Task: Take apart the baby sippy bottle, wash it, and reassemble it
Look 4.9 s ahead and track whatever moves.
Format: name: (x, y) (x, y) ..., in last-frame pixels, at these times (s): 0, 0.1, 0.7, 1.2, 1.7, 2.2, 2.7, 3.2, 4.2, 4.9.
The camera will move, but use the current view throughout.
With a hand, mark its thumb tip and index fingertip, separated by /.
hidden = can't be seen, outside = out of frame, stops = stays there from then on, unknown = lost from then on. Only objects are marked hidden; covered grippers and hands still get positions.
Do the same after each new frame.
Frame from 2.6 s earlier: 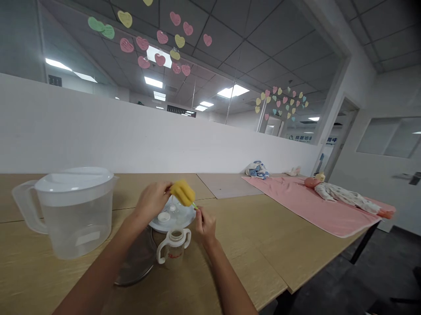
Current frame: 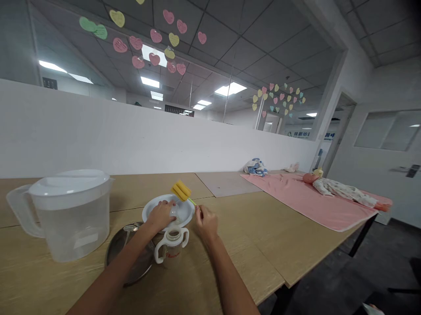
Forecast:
yellow sponge bottle brush: (186, 195) (185, 196) (188, 194) (183, 200) (178, 207) (177, 205) (186, 195) (187, 196) (208, 196) (212, 197)
clear plastic bottle cap: (174, 211) (173, 212) (167, 186) (170, 192) (166, 201) (154, 199) (135, 233) (137, 237) stops
left hand: (174, 219)/(175, 207) (174, 221)/(177, 208) (163, 185)/(168, 181) (171, 184)/(173, 186) (174, 193)/(169, 201) (154, 203)/(154, 190) (141, 230)/(136, 223) unknown
right hand: (198, 207)/(196, 213) (198, 208)/(196, 212) (199, 207)/(197, 214) (195, 211)/(194, 215) (191, 212)/(193, 213) (191, 210)/(194, 212) (198, 205)/(198, 207) (198, 206)/(198, 208) (212, 208)/(208, 215) (216, 209)/(211, 217)

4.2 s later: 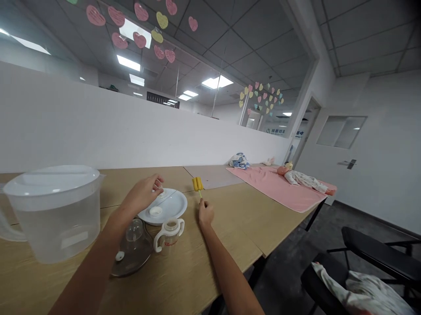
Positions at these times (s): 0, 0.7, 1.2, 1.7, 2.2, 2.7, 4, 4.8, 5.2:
yellow sponge bottle brush: (199, 188) (203, 189) (199, 191) (187, 197) (192, 184) (178, 187) (122, 193) (123, 212) (148, 186)
white screw collar ring: (155, 211) (155, 211) (155, 211) (155, 211) (155, 211) (155, 211) (141, 217) (93, 226) (134, 234)
left hand: (162, 189)/(163, 185) (159, 190)/(162, 188) (163, 193)/(167, 190) (162, 188)/(166, 187) (135, 209)/(139, 205) (134, 242)/(145, 235) (141, 227)/(135, 214) (89, 228)/(88, 217) (138, 231)/(136, 218)
right hand: (203, 199)/(199, 205) (207, 200)/(202, 208) (204, 201)/(201, 209) (197, 205)/(196, 207) (199, 199)/(195, 202) (185, 200)/(183, 204) (150, 209)/(152, 209) (153, 214)/(156, 208) (169, 192)/(172, 191)

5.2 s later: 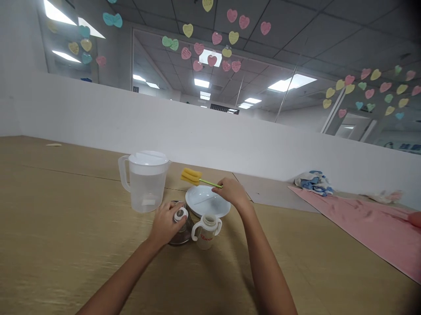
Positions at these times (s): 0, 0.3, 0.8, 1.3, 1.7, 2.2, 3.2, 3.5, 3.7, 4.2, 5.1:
yellow sponge bottle brush: (198, 179) (200, 176) (244, 145) (215, 193) (214, 200) (214, 197) (242, 189) (235, 207) (235, 209) (238, 217) (238, 217)
sippy bottle with white handles: (207, 232) (207, 232) (216, 229) (177, 201) (179, 203) (181, 200) (206, 225) (217, 244) (216, 238) stops
white screw collar ring: (181, 215) (182, 223) stops
left hand: (184, 214)/(184, 204) (190, 223)/(189, 211) (220, 233)/(212, 206) (187, 201)/(176, 188) (185, 206)/(187, 193) (180, 205)/(192, 192) (206, 233)/(204, 210) (215, 254)/(222, 225) (215, 248)/(216, 215) (173, 207)/(177, 207) (169, 214)/(172, 210)
right hand: (214, 190)/(217, 190) (215, 187)/(218, 185) (227, 166)/(228, 176) (221, 192)/(231, 205) (222, 199)/(237, 210) (220, 199)/(229, 207) (248, 201)/(246, 205) (235, 216)/(237, 219) (231, 208)/(234, 212) (220, 203)/(217, 192) (228, 207)/(227, 204)

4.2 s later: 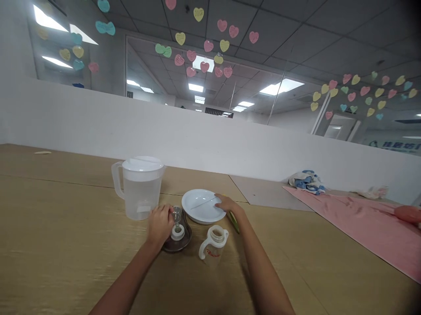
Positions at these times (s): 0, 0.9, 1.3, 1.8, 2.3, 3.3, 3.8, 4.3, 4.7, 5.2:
silicone nipple with weighted straw: hidden hidden (170, 208) (175, 207) (193, 218) stops
thin wire straw brush: (205, 202) (209, 209) (213, 213) (213, 214) (214, 212) (202, 201) (203, 198) (202, 201) (199, 204) (194, 208)
left hand: (170, 213)/(174, 213) (166, 220)/(169, 216) (165, 212)/(167, 204) (173, 207)/(180, 203) (193, 221)/(198, 220) (195, 220)/(196, 222) stops
right hand: (217, 206)/(213, 195) (225, 210)/(223, 206) (226, 207)/(226, 205) (225, 209)/(226, 207) (223, 202)/(225, 200) (206, 181)/(201, 180) (210, 178)/(204, 175) (206, 184)/(201, 184) (201, 190)/(193, 192) (194, 198)/(185, 200)

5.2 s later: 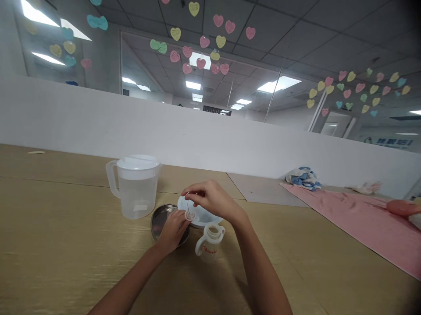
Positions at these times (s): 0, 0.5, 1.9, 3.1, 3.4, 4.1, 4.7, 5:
right hand: (189, 196)/(180, 198) (187, 200)/(177, 201) (188, 213)/(186, 214) (187, 203)/(186, 212) (188, 203)/(187, 212) (191, 200)/(189, 208) (194, 198)/(191, 206) (194, 198)/(192, 206)

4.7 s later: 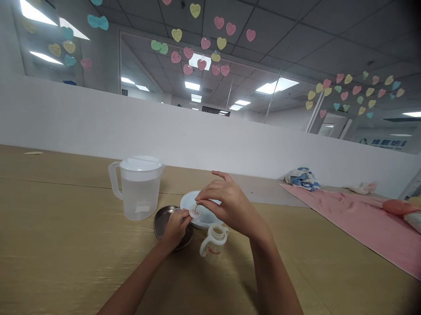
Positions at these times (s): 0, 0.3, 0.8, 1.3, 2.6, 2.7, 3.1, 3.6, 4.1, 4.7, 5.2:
silicone nipple with weighted straw: (195, 213) (195, 213) (199, 217) (197, 216) (199, 216) (203, 216) (199, 207) (204, 195) (211, 207) (220, 229) (220, 229)
white screw collar ring: hidden hidden hidden hidden (180, 231) (180, 231) (180, 231) (181, 227) (183, 224) (189, 206) (192, 208)
thin wire straw brush: (197, 207) (197, 208) (203, 193) (207, 200) (195, 215) (195, 215) (195, 215) (195, 215) (195, 215) hidden hidden
left hand: (192, 214)/(195, 221) (193, 214)/(196, 220) (193, 218)/(196, 222) (194, 218)/(196, 223) (177, 205)/(180, 206) (178, 205)/(181, 206) (183, 210)/(186, 213) (176, 224)/(183, 218) (177, 219)/(181, 217) (183, 214)/(186, 207) (183, 210)/(184, 209)
right hand: (200, 199)/(198, 207) (201, 200)/(198, 208) (217, 183)/(212, 186) (225, 192)/(223, 192) (203, 220)/(201, 220) (208, 221)/(207, 221) (196, 209)/(198, 212) (205, 201)/(202, 203) (213, 224)/(212, 215) (194, 220)/(188, 200) (192, 221)/(187, 211)

